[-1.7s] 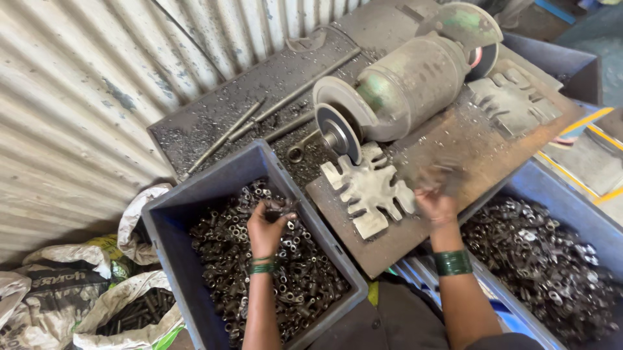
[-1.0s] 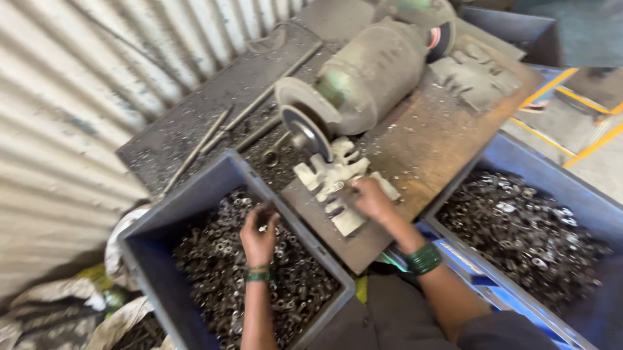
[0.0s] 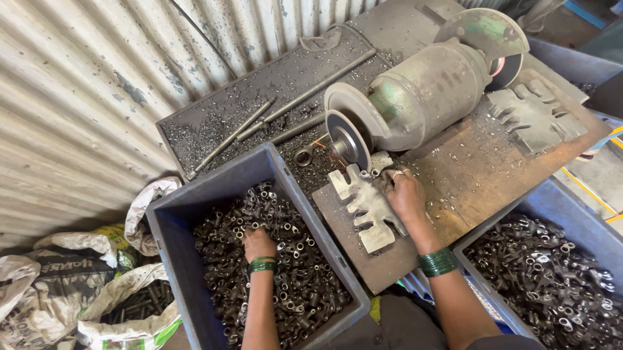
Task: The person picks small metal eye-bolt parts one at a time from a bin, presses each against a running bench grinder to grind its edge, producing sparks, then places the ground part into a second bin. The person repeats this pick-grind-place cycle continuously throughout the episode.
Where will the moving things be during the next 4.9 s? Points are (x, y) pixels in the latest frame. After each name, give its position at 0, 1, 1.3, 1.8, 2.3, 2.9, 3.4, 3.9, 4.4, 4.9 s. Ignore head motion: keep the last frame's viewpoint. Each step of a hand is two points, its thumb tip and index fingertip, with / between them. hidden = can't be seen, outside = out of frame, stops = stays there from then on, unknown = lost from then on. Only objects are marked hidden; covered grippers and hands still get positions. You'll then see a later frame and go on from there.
small dark metal eye-bolt: hidden (249, 217) (269, 204) (317, 217) (385, 190) (389, 173) (395, 171) (401, 173) (397, 178) (403, 171)
left hand: (266, 238)/(264, 233) (259, 216)/(254, 210) (270, 206)/(270, 199) (318, 225)/(317, 213) (308, 215)/(301, 205) (297, 230)/(290, 218) (296, 232)/(292, 228) (295, 234)/(292, 230) (306, 245)/(286, 235) (299, 235)/(291, 228)
right hand: (383, 183)/(388, 170) (376, 186)/(377, 177) (370, 180)/(381, 173) (417, 196)/(405, 186) (386, 198)/(381, 186) (391, 180)/(397, 168) (394, 174)/(400, 165) (398, 180)/(407, 172) (397, 182)/(398, 172) (400, 178)/(407, 171)

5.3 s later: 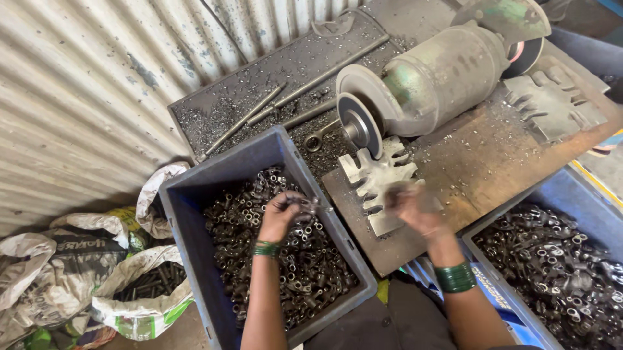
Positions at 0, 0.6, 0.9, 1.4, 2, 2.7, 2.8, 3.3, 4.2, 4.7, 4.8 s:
small dark metal eye-bolt: (305, 205) (353, 204) (391, 170) (390, 163) (394, 162) (390, 170) (388, 169) (395, 163) hidden hidden hidden
small dark metal eye-bolt: hidden hidden hidden hidden hidden hidden hidden (295, 203) (348, 206) (394, 171) (394, 165)
left hand: (301, 203)/(304, 197) (329, 210)/(329, 202) (317, 216)/(307, 202) (316, 234)/(310, 214) (313, 226)/(309, 217) (303, 213)/(300, 201) (300, 208)/(295, 195) (307, 208)/(302, 192) (335, 213)/(332, 198) (304, 216)/(293, 195) (296, 214)/(295, 205)
right hand: (413, 181)/(387, 184) (373, 210)/(366, 204) (395, 179)/(399, 170) (389, 167)/(396, 157) (386, 170)/(394, 163) (394, 176)/(393, 166) (390, 175)/(391, 164) (388, 167)/(399, 164) (363, 205)/(361, 199) (392, 179)/(398, 170) (394, 172)/(399, 165)

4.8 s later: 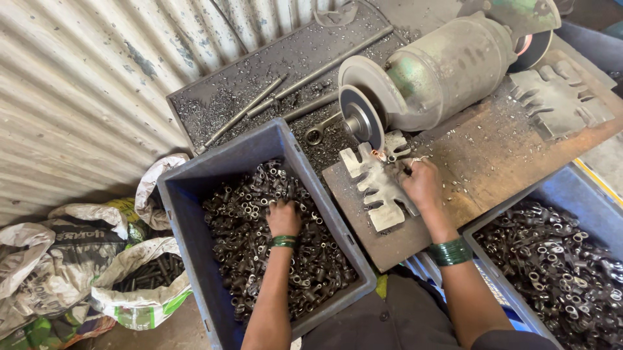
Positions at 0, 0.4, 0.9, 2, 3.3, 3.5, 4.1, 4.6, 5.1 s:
small dark metal eye-bolt: hidden hidden hidden hidden (301, 204) (335, 216) (406, 174) (408, 176) (398, 161)
left hand: (295, 210)/(294, 201) (305, 219)/(300, 199) (307, 217)/(304, 205) (308, 214)/(302, 203) (319, 211)/(309, 208) (335, 215)/(330, 209) (296, 216)/(290, 210) (309, 224)/(287, 207) (290, 188)/(294, 182)
right hand: (395, 170)/(400, 162) (394, 162)/(400, 152) (391, 159)/(398, 152) (396, 166)/(395, 154) (356, 225)/(355, 208) (342, 232)/(336, 205) (401, 183)/(403, 164) (405, 183)/(408, 170) (394, 168)/(400, 160)

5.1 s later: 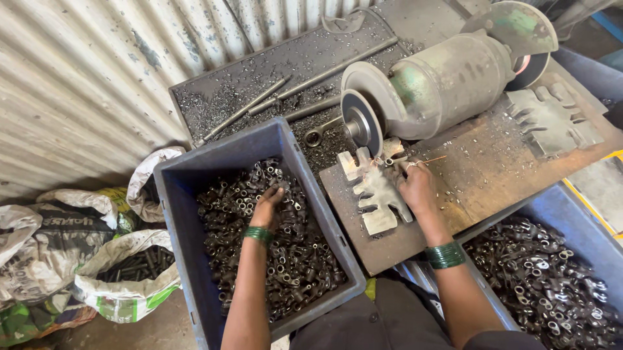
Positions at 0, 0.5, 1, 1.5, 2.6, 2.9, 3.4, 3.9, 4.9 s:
small dark metal eye-bolt: (276, 192) (288, 191) (289, 192) (290, 194) (318, 200) (339, 206) (391, 181) (390, 163) (395, 167)
left hand: (286, 184)/(290, 178) (295, 192)/(297, 183) (299, 193)/(298, 179) (297, 195)/(295, 181) (321, 198)/(324, 190) (336, 207)/(339, 197) (306, 213)/(280, 188) (295, 213)/(285, 196) (304, 221)/(303, 217)
right hand: (390, 171)/(396, 164) (392, 166)/(399, 156) (396, 175)/(404, 169) (393, 172)/(400, 165) (434, 200)/(423, 193) (355, 215)/(350, 201) (388, 190)/(396, 182) (391, 169)/(395, 159) (387, 168)/(397, 163)

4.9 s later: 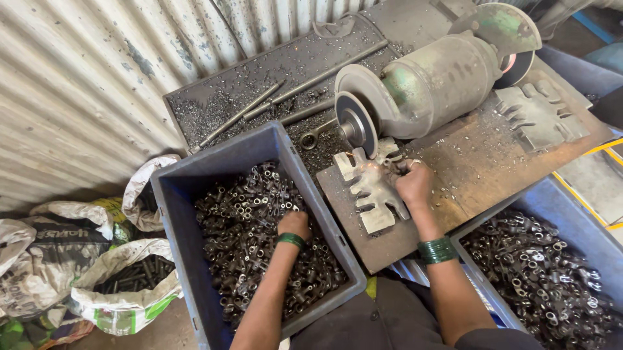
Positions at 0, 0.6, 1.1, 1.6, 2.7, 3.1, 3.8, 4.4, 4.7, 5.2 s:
small dark metal eye-bolt: (392, 167) (357, 211) (358, 208) (356, 211) (388, 166) (391, 175) hidden hidden hidden hidden
small dark metal eye-bolt: hidden hidden hidden hidden hidden hidden (307, 205) (386, 181) (386, 168) (382, 165)
left hand: (304, 224)/(303, 221) (340, 209)/(344, 199) (338, 210)/(344, 203) (336, 211)/(339, 201) (306, 233)/(300, 215) (304, 224)/(304, 215) (315, 211)/(309, 193) (300, 206)/(284, 190) (296, 226)/(284, 206) (288, 230)/(286, 220)
right hand: (384, 169)/(394, 163) (371, 214)/(367, 200) (373, 211)/(364, 195) (363, 213)/(359, 202) (381, 172)/(389, 166) (389, 183)/(395, 176) (357, 222)/(351, 200) (382, 191)/(387, 179) (381, 176)/(391, 170) (379, 169)/(388, 161)

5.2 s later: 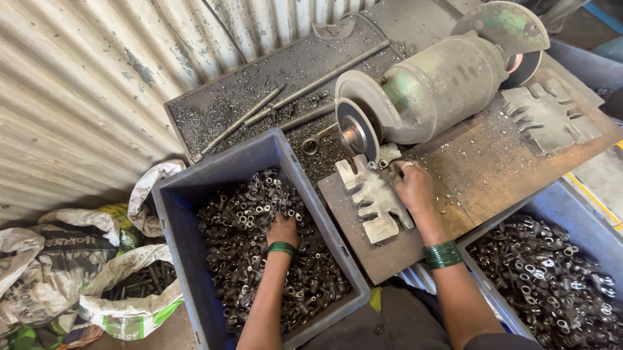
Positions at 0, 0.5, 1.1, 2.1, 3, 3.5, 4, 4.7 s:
small dark metal eye-bolt: hidden hidden hidden (277, 200) (334, 224) (391, 178) (387, 171) (383, 167)
left hand: (295, 233)/(293, 223) (291, 231)/(289, 221) (295, 229)/(281, 221) (295, 198)/(288, 192) (328, 212)/(327, 215) (297, 218)/(276, 194) (296, 230)/(279, 209) (288, 228)/(282, 214)
right hand: (385, 171)/(394, 163) (381, 179)/(391, 171) (385, 177)/(395, 174) (392, 172)/(399, 166) (338, 233)/(340, 210) (391, 185)/(395, 174) (386, 178)/(393, 169) (385, 172)/(390, 161)

